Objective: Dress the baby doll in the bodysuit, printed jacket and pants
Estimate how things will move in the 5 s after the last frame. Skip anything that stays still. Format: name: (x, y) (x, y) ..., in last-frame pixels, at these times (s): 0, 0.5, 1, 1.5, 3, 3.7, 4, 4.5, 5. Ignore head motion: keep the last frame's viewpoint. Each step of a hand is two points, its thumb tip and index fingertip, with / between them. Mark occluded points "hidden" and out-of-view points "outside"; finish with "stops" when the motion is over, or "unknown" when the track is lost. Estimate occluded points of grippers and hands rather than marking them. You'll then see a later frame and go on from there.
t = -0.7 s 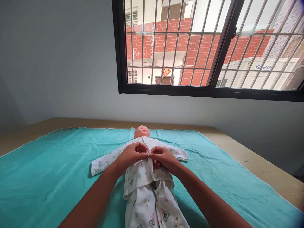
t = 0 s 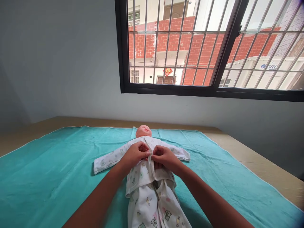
left hand: (152, 153)/(149, 153) (151, 155)/(150, 155) (152, 155)/(151, 154) (153, 153)/(150, 154) (152, 151)/(152, 153) (150, 149)/(149, 148) (151, 150)/(149, 148) (135, 146)/(140, 144) (122, 154)/(121, 148)
right hand: (151, 157)/(155, 157) (151, 159)/(153, 155) (152, 158)/(154, 155) (154, 155)/(154, 154) (151, 158)/(153, 156) (151, 150)/(154, 159) (151, 151)/(154, 160) (163, 144)/(162, 144) (175, 153)/(173, 148)

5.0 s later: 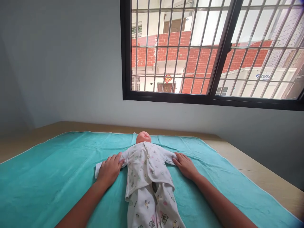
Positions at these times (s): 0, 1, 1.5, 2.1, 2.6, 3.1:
left hand: (123, 159)/(122, 154) (93, 158)/(93, 158) (110, 161)/(111, 160) (141, 187)/(143, 188) (140, 190)/(143, 191) (142, 189)/(149, 185)
right hand: (174, 159)/(173, 154) (189, 154)/(190, 160) (175, 160)/(176, 162) (165, 182)/(161, 179) (167, 185)/(162, 185) (165, 188)/(160, 188)

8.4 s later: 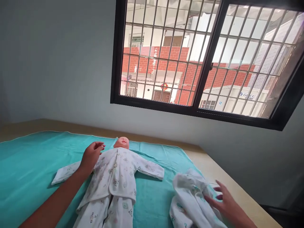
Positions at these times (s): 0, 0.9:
white bodysuit with teal print: (195, 201) (187, 190)
left hand: (105, 145)/(105, 144) (115, 149)/(120, 144)
right hand: (205, 190)/(209, 184) (117, 149)/(120, 150)

